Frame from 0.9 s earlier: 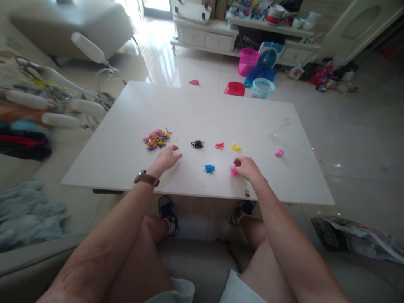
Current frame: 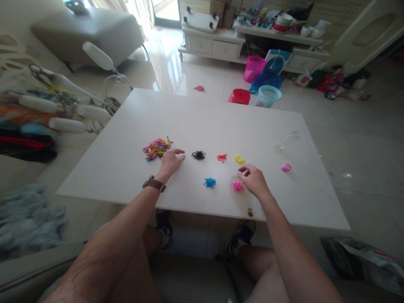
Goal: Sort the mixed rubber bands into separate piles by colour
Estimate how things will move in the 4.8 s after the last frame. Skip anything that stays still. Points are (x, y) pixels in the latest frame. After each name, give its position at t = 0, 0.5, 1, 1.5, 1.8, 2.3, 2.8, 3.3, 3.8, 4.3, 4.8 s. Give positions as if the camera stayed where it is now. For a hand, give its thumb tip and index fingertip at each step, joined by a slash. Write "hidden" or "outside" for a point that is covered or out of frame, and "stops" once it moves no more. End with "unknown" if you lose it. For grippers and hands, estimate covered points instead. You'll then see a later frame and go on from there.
yellow rubber band: (184, 154) (220, 170) hidden hidden hidden hidden hidden hidden hidden hidden hidden
left hand: (185, 157)/(186, 154) (221, 171)/(220, 166) (199, 163)/(200, 161) (187, 165)/(176, 158) (184, 162)/(173, 157) (181, 159)/(171, 155) (184, 159)/(172, 154) (188, 160)/(176, 153) stops
right hand: (239, 173)/(238, 172) (222, 172)/(218, 172) (240, 168)/(242, 158) (237, 172)/(242, 156) (237, 171)/(239, 158) (236, 171)/(238, 158) (234, 172)/(235, 160) (233, 172)/(234, 161) (232, 173)/(232, 163) stops

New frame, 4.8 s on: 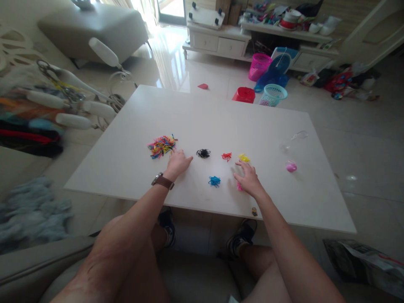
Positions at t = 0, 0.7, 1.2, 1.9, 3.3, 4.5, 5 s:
yellow rubber band: hidden hidden hidden (186, 148) (238, 165) (245, 159) hidden
right hand: (235, 173)/(234, 164) (234, 174)/(233, 165) (234, 174)/(233, 166) (232, 175)/(231, 168) (237, 164)/(238, 164) (245, 162)/(245, 159) (244, 162)/(243, 160)

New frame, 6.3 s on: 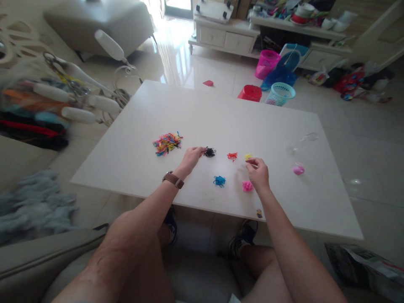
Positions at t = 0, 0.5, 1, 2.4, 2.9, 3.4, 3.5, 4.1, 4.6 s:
black rubber band: hidden hidden hidden hidden (180, 147) (193, 145) (201, 144) (215, 157) (214, 158)
right hand: (247, 164)/(246, 162) (246, 164)/(245, 163) (246, 164)/(245, 163) (245, 164)/(244, 163) (245, 164)/(243, 164) (244, 164)/(243, 164) (243, 164)/(242, 164) (239, 166)/(237, 166) (236, 167)/(235, 167)

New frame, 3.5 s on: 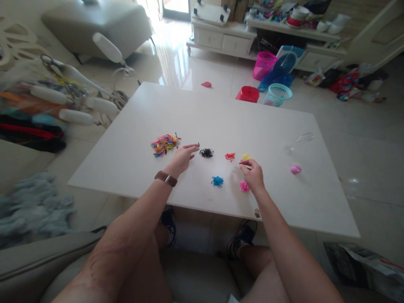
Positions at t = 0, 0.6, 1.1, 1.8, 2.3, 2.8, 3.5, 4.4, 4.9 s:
black rubber band: (198, 145) (212, 158) (212, 158) (209, 156) hidden hidden hidden hidden hidden
left hand: (201, 148)/(200, 146) (214, 156)/(210, 153) (212, 171)/(216, 167) (212, 168)/(215, 164) (192, 157)/(185, 154) (189, 152)/(182, 148) (216, 156)/(212, 155) (204, 155)/(202, 154) (189, 155)/(187, 154)
right hand: (241, 165)/(240, 164) (236, 166)/(235, 167) (234, 167)/(232, 168) (232, 168)/(232, 168) (233, 168)/(232, 168) (233, 168)/(232, 168) (227, 168)/(228, 166) stops

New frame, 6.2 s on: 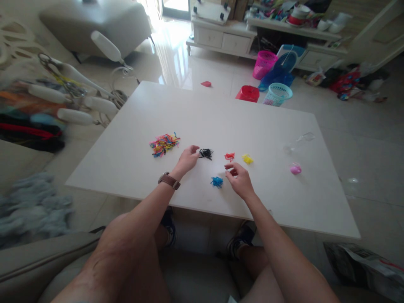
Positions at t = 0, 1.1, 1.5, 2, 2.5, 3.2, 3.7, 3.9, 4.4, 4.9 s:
pink rubber band: hidden (221, 157) (229, 168) (236, 173) (249, 179) hidden hidden hidden hidden hidden
left hand: (199, 155)/(201, 149) (216, 166)/(221, 158) (224, 180)/(232, 172) (228, 184)/(235, 174) (191, 166)/(189, 158) (180, 159)/(173, 150) (177, 157)/(175, 149) (177, 158)/(176, 153) (167, 147)/(169, 146) (202, 156)/(199, 156)
right hand: (227, 172)/(224, 168) (234, 165)/(234, 162) (228, 169)/(230, 168) (237, 173)/(236, 174) (251, 183)/(247, 180) (246, 178)/(245, 177) (244, 179)/(242, 179) (243, 178)/(241, 179) (242, 178)/(241, 180) (237, 177)/(236, 179)

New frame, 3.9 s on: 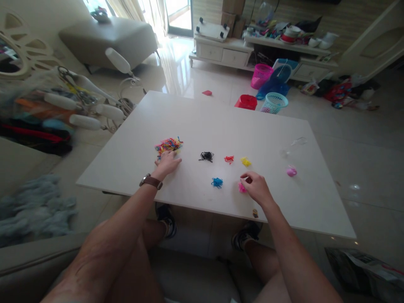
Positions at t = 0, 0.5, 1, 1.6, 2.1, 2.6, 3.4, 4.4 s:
yellow rubber band: hidden hidden (202, 158) (227, 172) (246, 165) (249, 167) hidden hidden
left hand: (180, 160)/(179, 155) (171, 150)/(173, 149) (204, 157)/(201, 158) (229, 171)/(227, 171) (225, 169)/(222, 167) (224, 169)/(221, 168) (225, 171)/(222, 169) (225, 172)/(219, 171)
right hand: (242, 179)/(241, 180) (241, 179)/(240, 181) (236, 178)/(235, 180) (226, 173)/(225, 170) (244, 164)/(247, 164) (248, 164)/(252, 166) (233, 166)/(233, 165) (222, 174)/(223, 174)

